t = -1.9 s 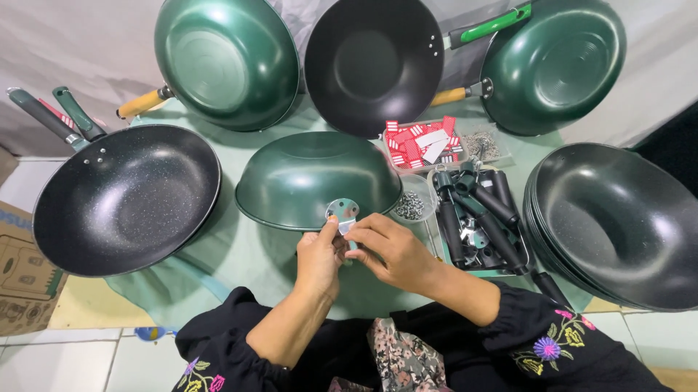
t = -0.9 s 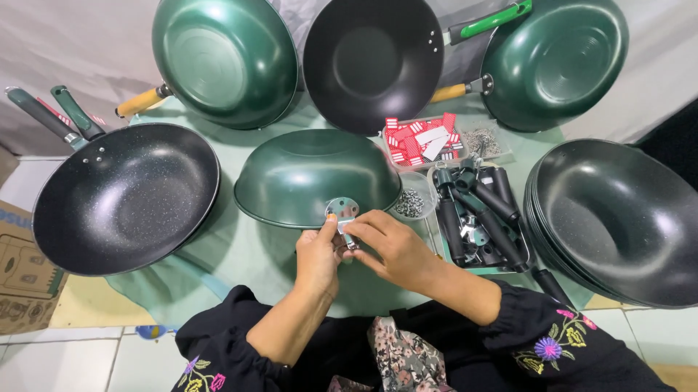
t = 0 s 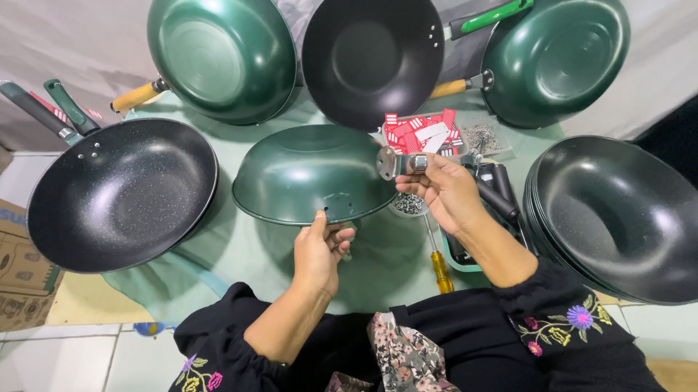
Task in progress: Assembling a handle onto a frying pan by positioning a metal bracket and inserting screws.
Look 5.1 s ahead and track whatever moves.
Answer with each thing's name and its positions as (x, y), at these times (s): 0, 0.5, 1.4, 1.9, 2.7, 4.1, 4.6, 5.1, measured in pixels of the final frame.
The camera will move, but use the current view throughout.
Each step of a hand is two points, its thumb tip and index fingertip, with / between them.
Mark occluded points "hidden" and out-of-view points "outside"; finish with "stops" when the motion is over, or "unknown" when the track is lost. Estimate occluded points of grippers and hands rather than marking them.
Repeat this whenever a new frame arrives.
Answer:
metal handle bracket: (401, 163) (353, 206) (341, 215) (344, 212) (399, 167) (342, 214) (386, 170) (386, 168)
left hand: (316, 210)/(337, 219) (317, 200)/(332, 217) (330, 213)/(334, 214) (326, 208)/(330, 222) (316, 212)/(331, 219) (332, 210)/(336, 217) (327, 210)/(344, 219) (322, 209)/(340, 219)
right hand: (427, 159)/(414, 160) (362, 219)/(355, 206) (349, 245)/(342, 226) (350, 235)/(346, 222) (424, 161)/(405, 162) (350, 240)/(343, 226) (405, 173)/(397, 167) (409, 171)/(397, 162)

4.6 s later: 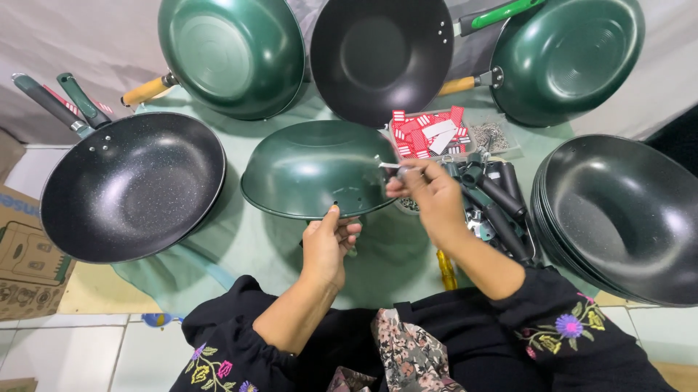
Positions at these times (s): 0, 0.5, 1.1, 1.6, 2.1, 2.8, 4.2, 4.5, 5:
metal handle bracket: (393, 167) (393, 165) (350, 208) (349, 208) (350, 209) (404, 159) (349, 208) (351, 208) (355, 203)
right hand: (411, 170)/(403, 164) (415, 167)/(404, 159) (357, 234)/(351, 218) (354, 235)/(351, 220) (355, 232)/(351, 221) (430, 155)/(414, 151) (353, 239)/(352, 218) (353, 237)/(352, 220) (363, 226)/(359, 211)

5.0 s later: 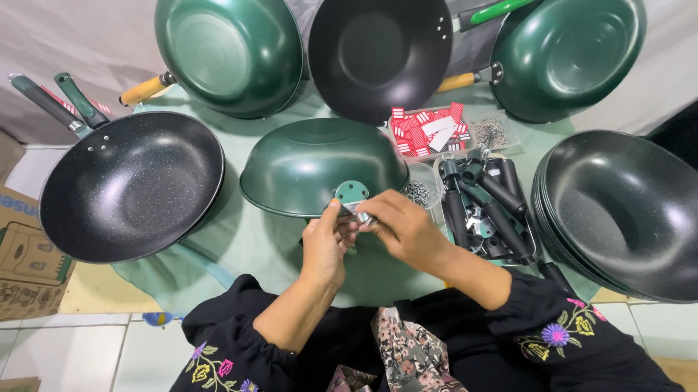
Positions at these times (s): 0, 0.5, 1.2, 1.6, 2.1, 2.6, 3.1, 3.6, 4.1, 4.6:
metal handle bracket: (354, 201) (388, 168) (349, 206) (349, 206) (348, 203) (404, 158) (383, 172) (350, 206) stops
left hand: (336, 199)/(341, 213) (319, 200)/(343, 211) (340, 205)/(341, 214) (339, 205)/(344, 212) (339, 199)/(343, 214) (334, 204)/(345, 214) (319, 199)/(343, 210) (342, 200)/(344, 211) stops
right hand: (363, 224)/(358, 209) (403, 174)/(397, 165) (354, 232)/(350, 218) (352, 235)/(350, 219) (358, 227)/(350, 215) (429, 154)/(416, 148) (397, 182)/(393, 168) (353, 230)/(350, 218) (353, 237)/(349, 217) (356, 232)/(352, 219)

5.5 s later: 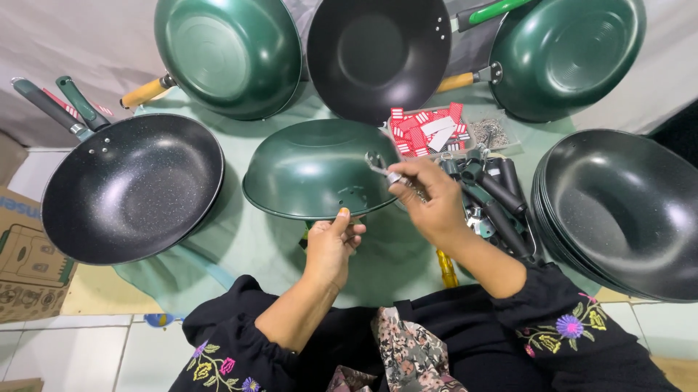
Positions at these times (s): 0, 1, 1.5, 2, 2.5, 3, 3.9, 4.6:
metal handle bracket: (385, 171) (351, 207) (363, 190) (382, 174) (351, 206) (349, 206) (376, 182) (351, 206)
left hand: (343, 211)/(352, 215) (344, 204)/(347, 215) (331, 202)/(344, 214) (334, 211)/(342, 216) (337, 208)/(336, 217) (339, 203)/(342, 215) (335, 208)/(340, 216) (342, 201)/(344, 215)
right hand: (386, 187)/(390, 171) (356, 232)/(353, 219) (367, 210)/(367, 194) (382, 191)/(387, 175) (352, 230)/(354, 216) (351, 233)/(351, 218) (376, 202)/(379, 185) (353, 233)/(352, 215)

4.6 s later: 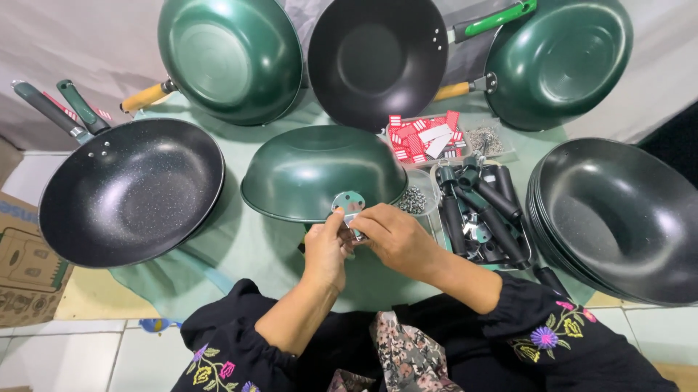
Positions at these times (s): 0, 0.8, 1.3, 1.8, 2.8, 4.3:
metal handle bracket: (350, 211) (350, 214) (356, 205) (387, 172) (349, 211) (346, 210)
left hand: (341, 206)/(343, 221) (339, 213)/(341, 224) (333, 206)/(338, 220) (325, 203)/(340, 218) (343, 211)/(344, 216) (340, 206)/(338, 220)
right hand: (353, 238)/(351, 221) (351, 244)/(350, 225) (356, 232)/(356, 215) (385, 189)/(394, 174) (353, 237)/(350, 225) (350, 237)/(346, 223)

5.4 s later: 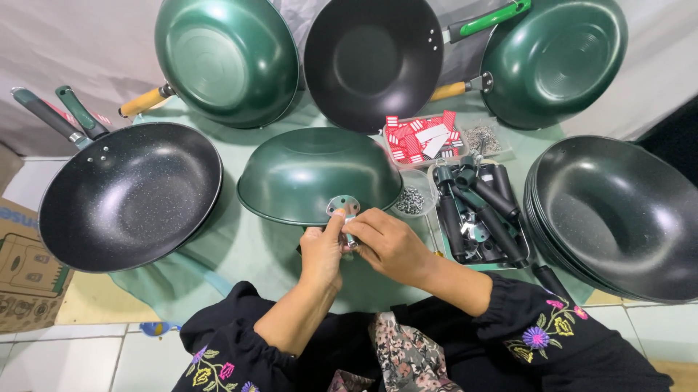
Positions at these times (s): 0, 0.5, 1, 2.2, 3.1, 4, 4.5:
left hand: (340, 216)/(339, 217) (335, 211)/(332, 211) (332, 209)/(329, 217) (330, 205)/(325, 220) (329, 208)/(324, 224) (330, 205)/(326, 217) (328, 205)/(326, 215)
right hand: (345, 242)/(345, 228) (381, 208)/(374, 183) (432, 156)/(428, 152) (419, 194)/(411, 189) (409, 183)/(408, 182) (383, 139)/(377, 133) (354, 255)/(349, 251)

